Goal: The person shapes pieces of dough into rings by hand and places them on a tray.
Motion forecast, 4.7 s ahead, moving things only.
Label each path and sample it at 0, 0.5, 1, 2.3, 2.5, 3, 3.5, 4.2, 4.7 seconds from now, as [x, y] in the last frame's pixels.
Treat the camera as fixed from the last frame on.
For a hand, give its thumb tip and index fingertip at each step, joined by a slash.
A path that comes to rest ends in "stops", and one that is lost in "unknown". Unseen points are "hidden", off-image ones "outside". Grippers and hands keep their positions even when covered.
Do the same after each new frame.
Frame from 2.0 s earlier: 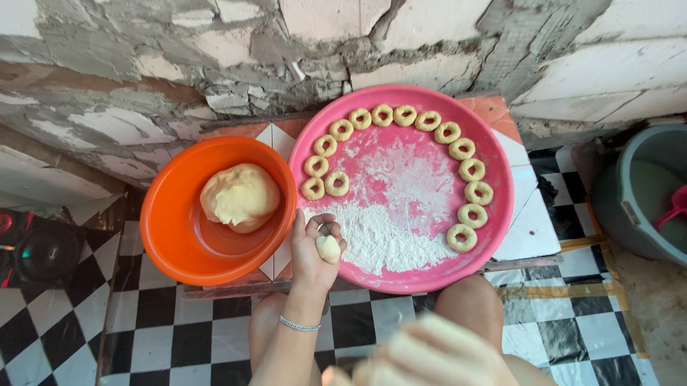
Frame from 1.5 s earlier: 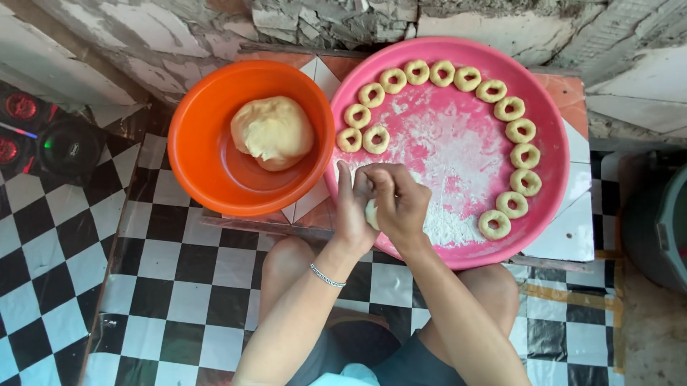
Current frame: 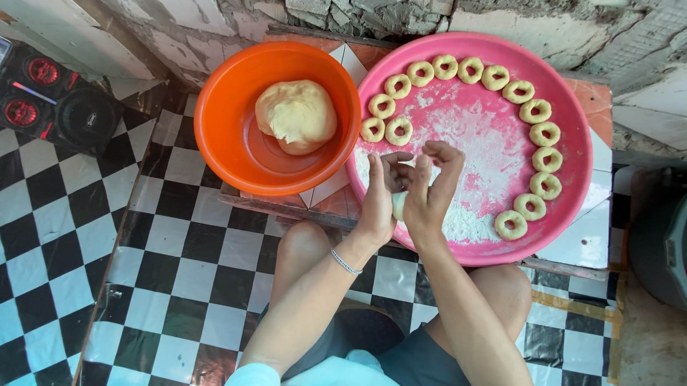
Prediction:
left hand: [365, 156]/[412, 159] [374, 155]/[414, 164] [360, 155]/[401, 170] [355, 148]/[392, 169] [375, 151]/[413, 166] [371, 151]/[398, 164] [378, 149]/[408, 169] [374, 149]/[413, 156] [372, 148]/[410, 148]
right hand: [428, 158]/[431, 146] [454, 174]/[406, 180] [417, 186]/[400, 183] [427, 194]/[400, 174] [452, 179]/[416, 171] [429, 188]/[408, 166] [400, 162]/[409, 151] [432, 184]/[419, 164] [431, 160]/[420, 146]

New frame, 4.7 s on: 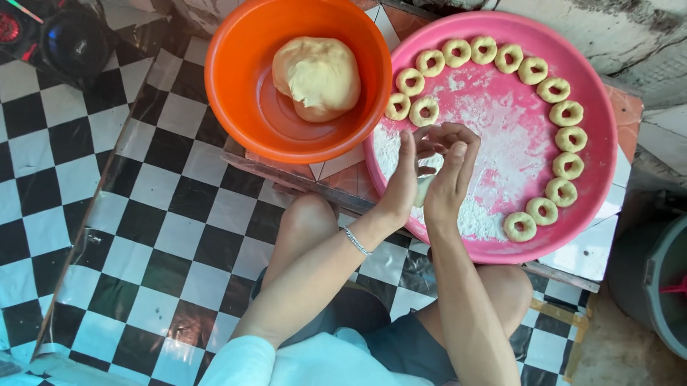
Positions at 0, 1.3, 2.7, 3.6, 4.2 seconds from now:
left hand: [403, 125]/[439, 131] [401, 134]/[439, 136] [386, 131]/[436, 141] [394, 136]/[435, 148] [379, 131]/[427, 149]
right hand: [468, 148]/[456, 131] [488, 151]/[463, 144] [491, 187]/[436, 172] [475, 156]/[443, 162] [472, 173]/[428, 164]

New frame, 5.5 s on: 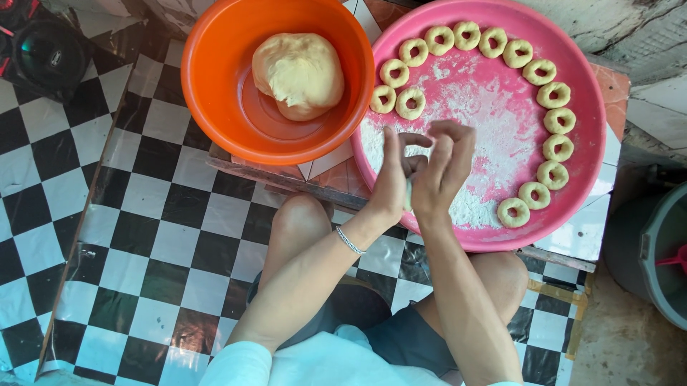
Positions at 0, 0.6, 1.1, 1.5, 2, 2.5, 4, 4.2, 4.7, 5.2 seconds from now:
small piece of dough: [408, 194] [414, 196] [408, 194] [412, 192] [409, 196] [403, 195] [433, 171] [433, 167] [439, 170] [461, 162]
left hand: [384, 130]/[431, 142] [385, 132]/[423, 130] [371, 124]/[415, 141] [393, 135]/[425, 132] [370, 126]/[415, 131] [371, 131]/[423, 142] [427, 182]/[450, 152] [430, 183]/[448, 144] [438, 169]/[449, 151] [450, 160]/[464, 135]
right hand: [452, 140]/[441, 128] [468, 142]/[433, 142] [465, 178]/[418, 161] [464, 141]/[448, 127] [466, 167]/[416, 167] [435, 146]/[429, 134] [461, 116]/[441, 107] [465, 129]/[430, 124] [449, 165]/[429, 150] [443, 172]/[457, 147]

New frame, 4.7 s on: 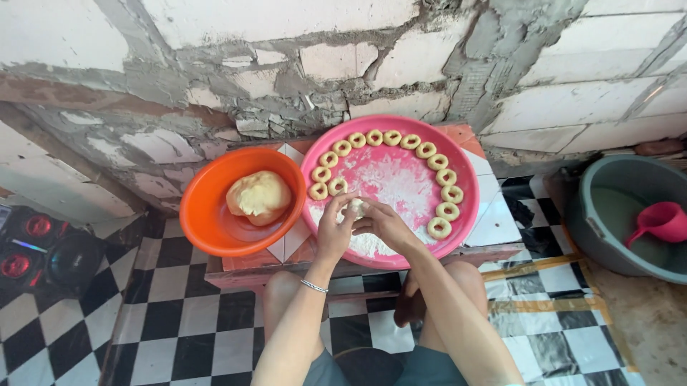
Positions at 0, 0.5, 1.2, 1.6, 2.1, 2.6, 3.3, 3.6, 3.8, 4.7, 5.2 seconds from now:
small piece of dough: [356, 208] [366, 198] [359, 195] [357, 207] [353, 212] [354, 205] [351, 209] [345, 207] [346, 209] [346, 208] [351, 203]
left hand: [354, 207]/[356, 194] [357, 198]/[359, 182] [353, 187]/[343, 176] [355, 198]/[356, 195] [356, 209]/[356, 212] [351, 196]/[354, 205] [348, 200]/[350, 212] [338, 195]/[345, 204] [345, 198]/[349, 206] [345, 197]/[350, 207] [341, 196]/[347, 201]
right hand: [359, 201]/[347, 200] [358, 207]/[362, 191] [358, 191]/[355, 190] [358, 193]/[353, 216] [354, 198]/[358, 225] [352, 194]/[357, 223] [355, 194]/[356, 226] [350, 197]/[352, 227] [352, 196]/[353, 227] [352, 193]/[353, 222] [358, 190]/[357, 220]

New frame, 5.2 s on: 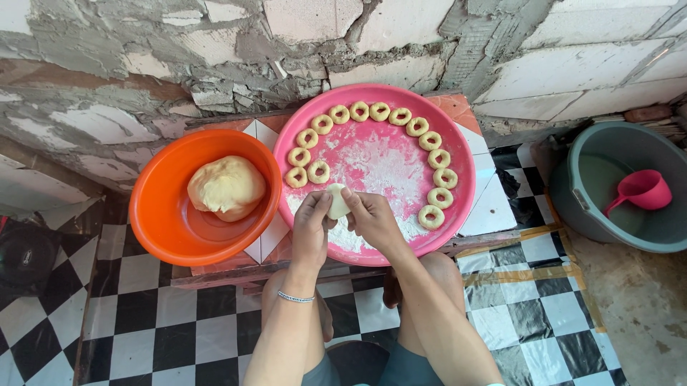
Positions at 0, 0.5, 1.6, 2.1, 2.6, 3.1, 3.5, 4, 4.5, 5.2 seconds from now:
small piece of dough: [337, 202] [339, 206] [339, 210] [339, 211] [340, 211] [342, 206] [335, 207] [338, 217] [342, 212] [347, 210]
left hand: [326, 193]/[332, 198] [331, 192]/[342, 199] [342, 200]/[340, 207] [345, 200]/[340, 206] [341, 198]/[340, 198] [333, 199]/[336, 209] [334, 197]/[335, 197] [334, 195]/[339, 200] [338, 199]/[341, 208] [345, 204]/[344, 201]
right hand: [346, 187]/[345, 221] [340, 195]/[343, 229] [349, 189]/[345, 225] [349, 191]/[348, 222] [350, 194]/[349, 212] [354, 184]/[354, 217] [349, 187]/[351, 217] [348, 194]/[345, 221] [369, 181]/[344, 192] [356, 184]/[355, 196]

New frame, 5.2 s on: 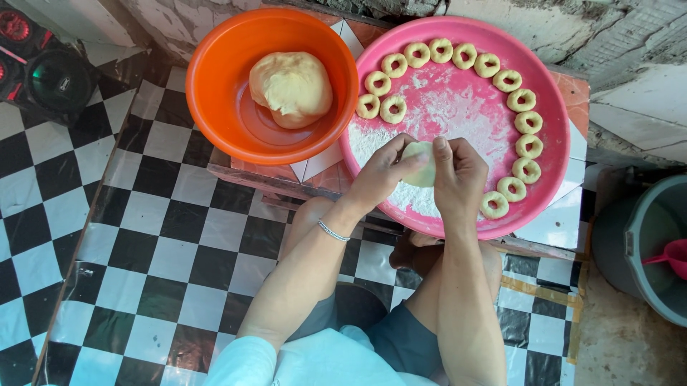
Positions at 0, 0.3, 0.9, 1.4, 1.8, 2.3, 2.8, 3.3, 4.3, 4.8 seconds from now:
left hand: [423, 157]/[422, 154] [415, 143]/[415, 151] [419, 147]/[424, 153] [429, 153]/[422, 168] [425, 147]/[422, 156] [421, 146]/[421, 153] [432, 157]/[431, 157] [418, 145]/[419, 153] stops
right hand: [443, 140]/[434, 152] [455, 140]/[426, 153] [455, 139]/[431, 147] [469, 141]/[449, 145] [444, 139]/[435, 153] [449, 139]/[440, 151] [458, 137]/[449, 145] [437, 141]/[428, 153] [458, 138]/[432, 150] [447, 141]/[440, 143]

